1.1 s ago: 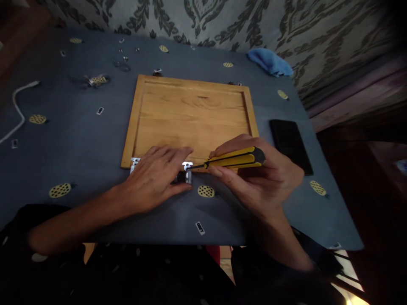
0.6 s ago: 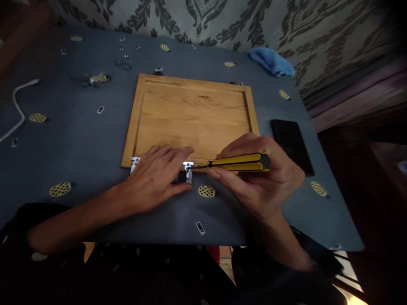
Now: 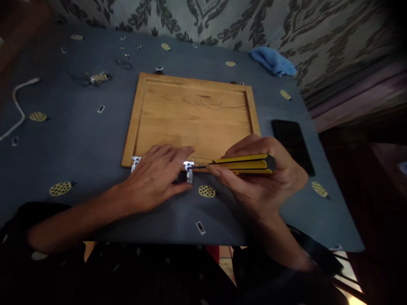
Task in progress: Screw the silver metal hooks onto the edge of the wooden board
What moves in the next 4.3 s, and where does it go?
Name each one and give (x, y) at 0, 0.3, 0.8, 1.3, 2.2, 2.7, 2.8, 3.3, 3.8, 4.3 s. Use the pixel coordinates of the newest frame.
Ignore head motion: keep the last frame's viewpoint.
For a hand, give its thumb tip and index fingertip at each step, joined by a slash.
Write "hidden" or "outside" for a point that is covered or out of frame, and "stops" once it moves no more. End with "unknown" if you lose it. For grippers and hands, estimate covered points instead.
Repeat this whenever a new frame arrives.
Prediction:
yellow and black screwdriver: (235, 164) (236, 163) (252, 159) (240, 159) (236, 160) (266, 149) (264, 148) (263, 139) (257, 127) (184, 90)
left hand: (188, 183)/(194, 151) (188, 183)/(194, 152) (189, 183)/(194, 151) (189, 183)/(194, 152) (189, 182)/(194, 151) (189, 182)/(194, 152) (188, 182)/(194, 152) (188, 169)/(189, 140) (86, 86)/(82, 72) (72, 88)/(73, 77)
right hand: (198, 163)/(231, 169) (200, 160)/(230, 169) (225, 147)/(244, 165) (208, 153)/(232, 164) (206, 161)/(224, 164) (240, 138)/(253, 152) (236, 136)/(249, 151) (231, 132)/(247, 147) (240, 117)/(236, 126) (218, 125)/(214, 120)

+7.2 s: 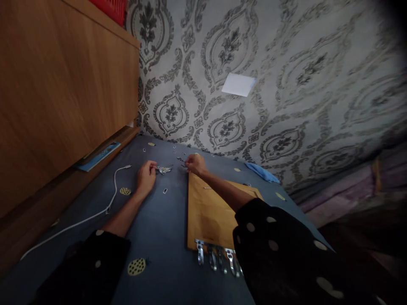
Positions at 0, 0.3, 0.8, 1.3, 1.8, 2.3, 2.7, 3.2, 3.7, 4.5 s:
silver metal hook: (182, 162) (197, 180) (221, 204) (241, 221) (250, 231) (251, 234) (255, 240) (264, 257) (263, 269) (264, 270)
right hand: (181, 162)/(184, 159) (194, 183)/(193, 181) (216, 206)/(220, 212) (239, 227)/(244, 234) (251, 236)/(254, 247) (259, 246)/(253, 244) (264, 251)/(260, 256) (272, 263)/(268, 272) (268, 279)/(266, 287) (269, 280)/(271, 291)

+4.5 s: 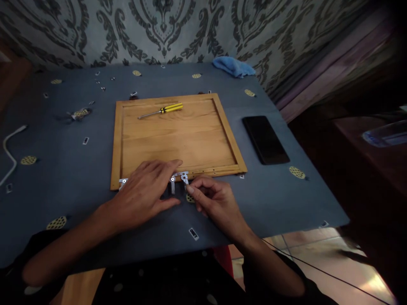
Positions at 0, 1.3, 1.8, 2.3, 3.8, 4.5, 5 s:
left hand: (175, 198)/(181, 167) (186, 196)/(188, 168) (184, 188)/(187, 167) (184, 188)/(186, 165) (177, 195)/(182, 162) (173, 192)/(180, 163) (180, 193)/(187, 163)
right hand: (185, 187)/(189, 194) (183, 190)/(188, 198) (183, 189)/(187, 198) (196, 187)/(186, 177) (206, 189)/(185, 184) stops

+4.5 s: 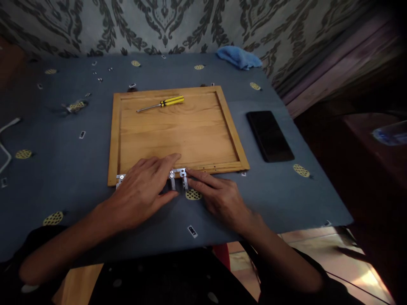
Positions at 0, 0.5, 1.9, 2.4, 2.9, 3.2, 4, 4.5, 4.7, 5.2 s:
left hand: (172, 188)/(180, 159) (179, 190)/(187, 159) (184, 186)/(186, 161) (173, 181)/(173, 144) (172, 192)/(178, 153) (170, 191)/(175, 155) (178, 192)/(181, 155) (184, 188)/(187, 158) stops

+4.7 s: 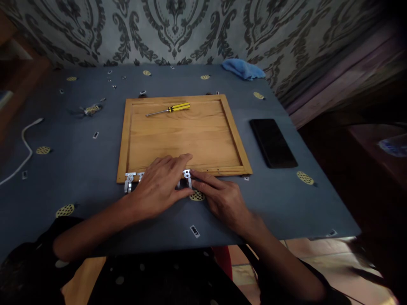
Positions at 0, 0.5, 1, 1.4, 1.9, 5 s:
left hand: (188, 187)/(192, 159) (190, 189)/(191, 161) (197, 194)/(187, 169) (197, 194)/(189, 171) (195, 190)/(192, 166) (196, 192)/(189, 170)
right hand: (205, 187)/(185, 182) (205, 183)/(188, 180) (172, 134)/(163, 123) (126, 119)/(126, 113) (104, 106)/(106, 99) unknown

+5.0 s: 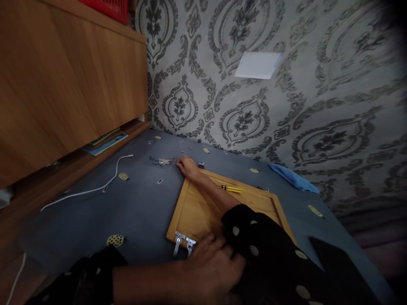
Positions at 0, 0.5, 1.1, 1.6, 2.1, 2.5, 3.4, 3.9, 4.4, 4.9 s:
left hand: outside/(237, 266) outside/(238, 266) outside/(238, 265) outside/(238, 266) outside/(238, 265) outside/(239, 264) outside/(239, 267) outside/(239, 267) (244, 298)/(237, 271) (241, 297)/(237, 272)

